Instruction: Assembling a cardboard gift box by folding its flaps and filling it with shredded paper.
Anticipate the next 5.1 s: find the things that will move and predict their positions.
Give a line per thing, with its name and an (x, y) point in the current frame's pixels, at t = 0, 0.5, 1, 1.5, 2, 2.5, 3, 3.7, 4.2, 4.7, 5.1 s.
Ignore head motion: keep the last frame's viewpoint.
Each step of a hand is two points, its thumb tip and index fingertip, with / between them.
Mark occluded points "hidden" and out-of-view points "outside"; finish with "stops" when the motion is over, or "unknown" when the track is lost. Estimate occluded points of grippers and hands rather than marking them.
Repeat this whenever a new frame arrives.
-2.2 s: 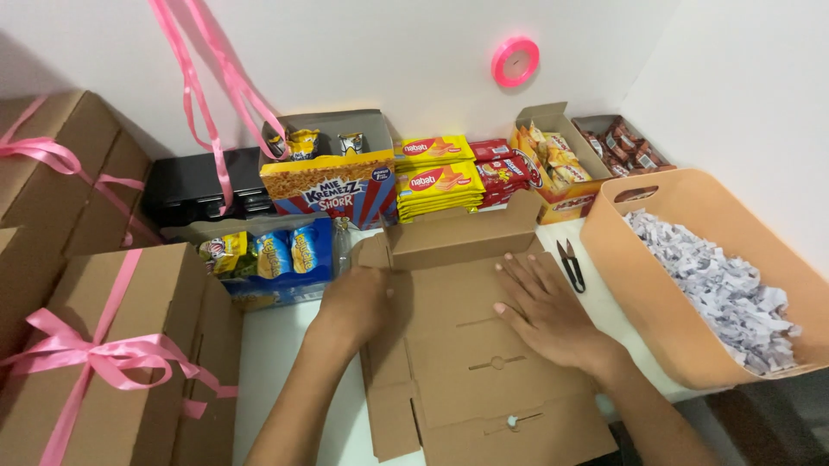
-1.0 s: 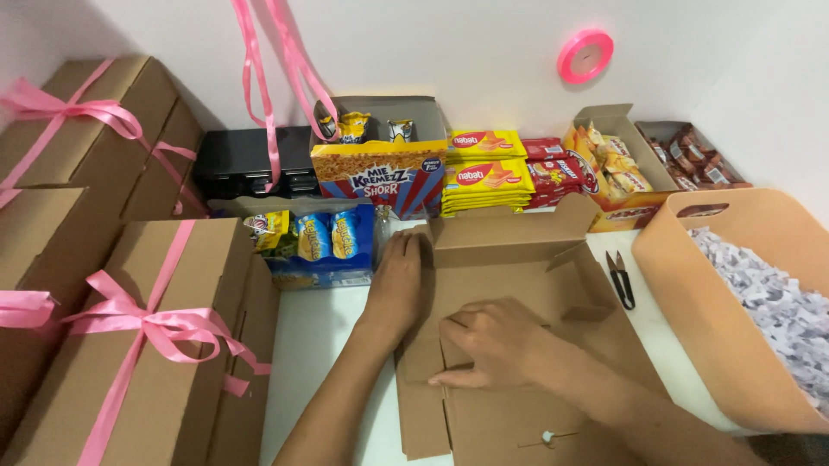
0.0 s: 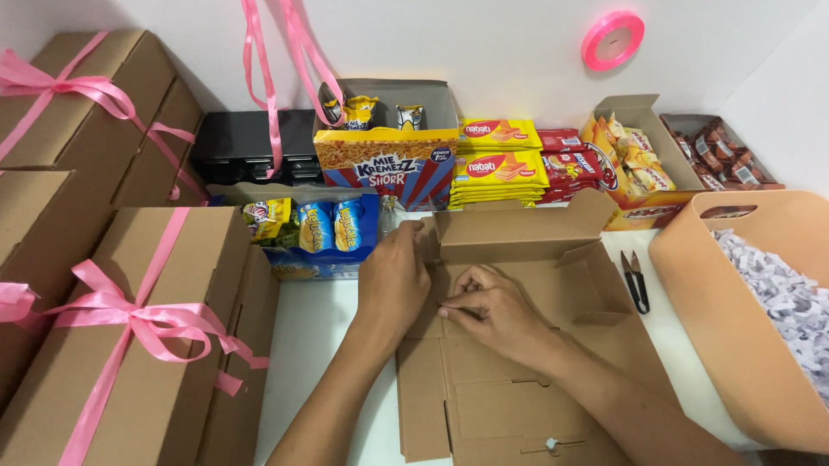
left hand: (412, 243)/(419, 230) (422, 288)/(422, 258) (435, 285)/(426, 243) (447, 256)/(439, 232) (466, 280)/(442, 253) (454, 284)/(444, 271) (454, 345)/(439, 251) (458, 355)/(444, 272) stops
right hand: (446, 309)/(447, 305) (442, 314)/(441, 304) (458, 286)/(458, 281) (450, 297)/(461, 275) (477, 298)/(486, 285) (476, 277)/(499, 287) (477, 267)/(494, 291) (484, 318)/(461, 291) (492, 351)/(467, 321) (482, 315)/(465, 282) (493, 325)/(465, 304)

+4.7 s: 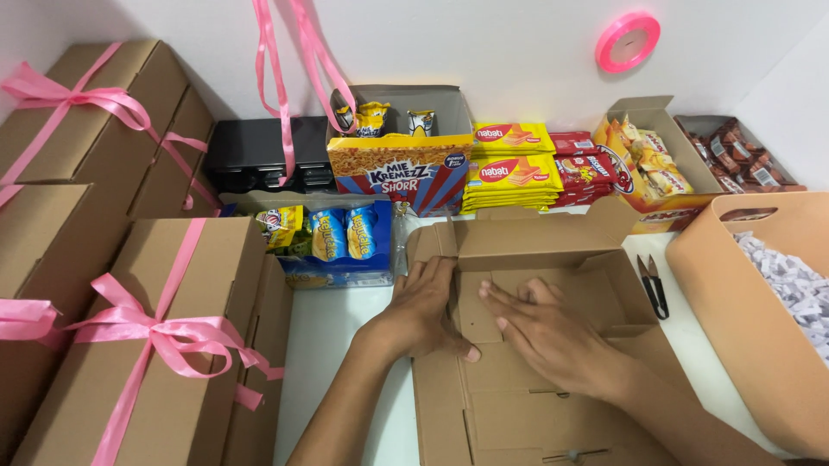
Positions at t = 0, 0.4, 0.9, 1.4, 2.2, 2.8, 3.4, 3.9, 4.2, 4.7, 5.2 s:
right hand: (499, 321)/(480, 287) (511, 331)/(481, 309) (514, 361)/(484, 335) (494, 327)/(468, 299) (484, 365)/(462, 340) (510, 337)/(491, 301) (501, 312)/(484, 279) (503, 318)/(483, 291) (493, 342)/(476, 317) (475, 319)/(461, 301) (505, 301)/(478, 286)

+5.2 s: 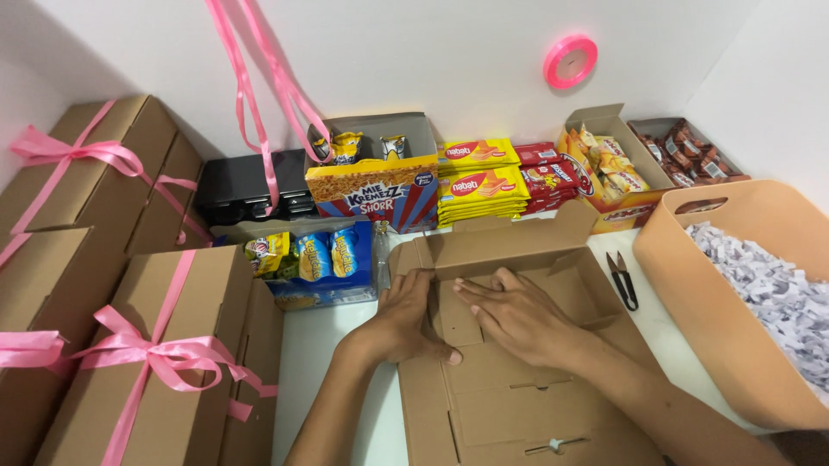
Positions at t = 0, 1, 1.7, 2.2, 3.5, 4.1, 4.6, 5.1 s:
left hand: (449, 368)/(436, 280) (451, 363)/(435, 277) (431, 259)/(427, 285) (454, 275)/(440, 287) (470, 295)/(443, 253) (473, 307)/(439, 239) (458, 299)/(441, 244) (461, 313)/(441, 239)
right hand: (476, 305)/(453, 293) (488, 312)/(461, 279) (577, 445)/(581, 395) (577, 439)/(564, 372) (633, 337)/(615, 332) (610, 317)/(604, 304) (598, 312)/(602, 308) (569, 344)/(577, 308)

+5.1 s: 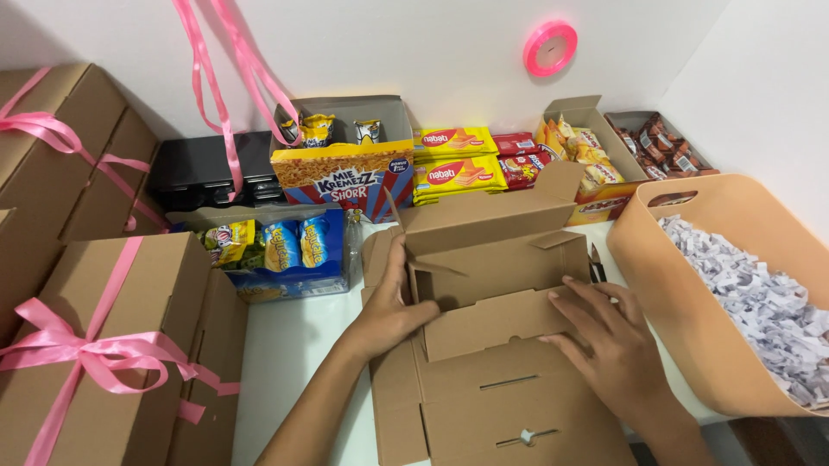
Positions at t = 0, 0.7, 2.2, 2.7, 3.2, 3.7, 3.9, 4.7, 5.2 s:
unfolded brown cardboard box: (500, 326) (500, 326) (495, 306) (495, 306) (495, 307) (498, 307) stops
left hand: (438, 303)/(418, 226) (433, 262)/(424, 222) (399, 226)/(404, 204) (415, 236)/(431, 229) (413, 235)/(428, 232) (419, 232)/(433, 241) (417, 234)/(429, 244) (419, 236)/(422, 256) (419, 228)/(436, 243)
right hand: (546, 334)/(555, 298) (533, 325)/(528, 302) (502, 300)/(497, 275) (461, 308)/(476, 277) (477, 319)/(455, 313) (420, 316)/(430, 313) (417, 323)/(430, 313) (474, 322)/(448, 308) (458, 321)/(465, 329)

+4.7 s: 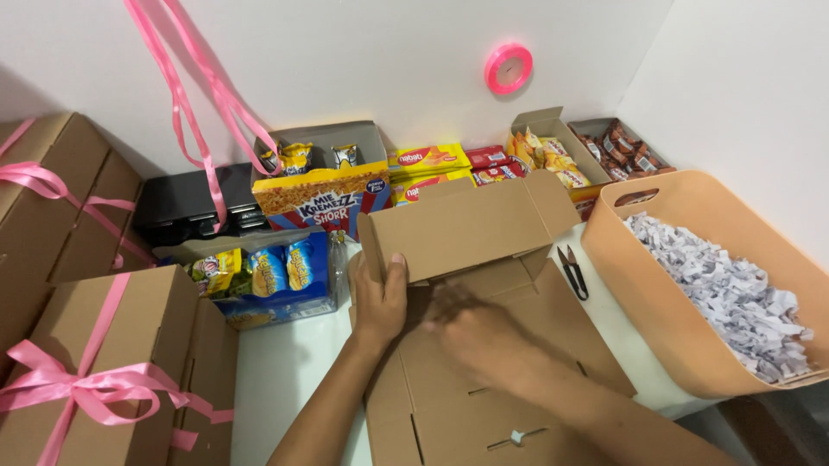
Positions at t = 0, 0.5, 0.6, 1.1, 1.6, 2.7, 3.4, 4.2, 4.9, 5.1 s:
left hand: (394, 256)/(399, 274) (393, 249)/(411, 261) (397, 243)/(416, 255) (395, 244)/(417, 258) (395, 255)/(410, 245) (396, 254)/(409, 241) (394, 253)/(401, 233) (394, 255)/(403, 236) (392, 254)/(402, 237) (395, 253)/(401, 230)
right hand: (458, 334)/(432, 323) (441, 335)/(449, 342) (427, 336)/(435, 342) (489, 326)/(496, 330) (459, 336)/(448, 325) (421, 337)/(443, 296) (443, 334)/(486, 279) (446, 323)/(495, 273) (451, 321)/(496, 342) (435, 330)/(480, 285)

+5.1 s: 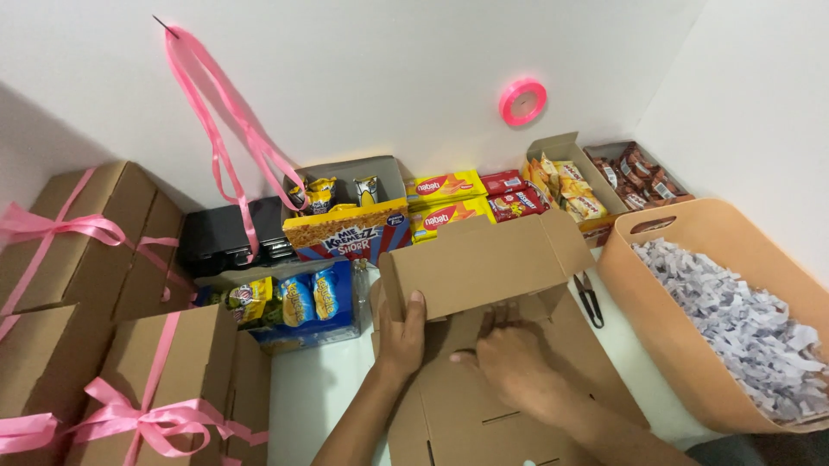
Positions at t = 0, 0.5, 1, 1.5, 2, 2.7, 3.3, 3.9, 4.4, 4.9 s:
left hand: (415, 291)/(420, 266) (412, 292)/(418, 268) (412, 291)/(422, 273) (412, 290)/(412, 266) (412, 290)/(423, 270) (389, 226)/(371, 260) (426, 298)/(410, 288) (411, 283)/(403, 282) (411, 283)/(403, 271) (408, 274)/(398, 261)
right hand: (452, 355)/(496, 312) (500, 338)/(536, 368) (533, 313)/(555, 320) (548, 356)/(515, 324) (452, 370)/(447, 384) (535, 274)/(542, 248) (536, 257)/(540, 250) (524, 259)/(526, 235) (513, 264)/(523, 250) (510, 256)/(522, 244)

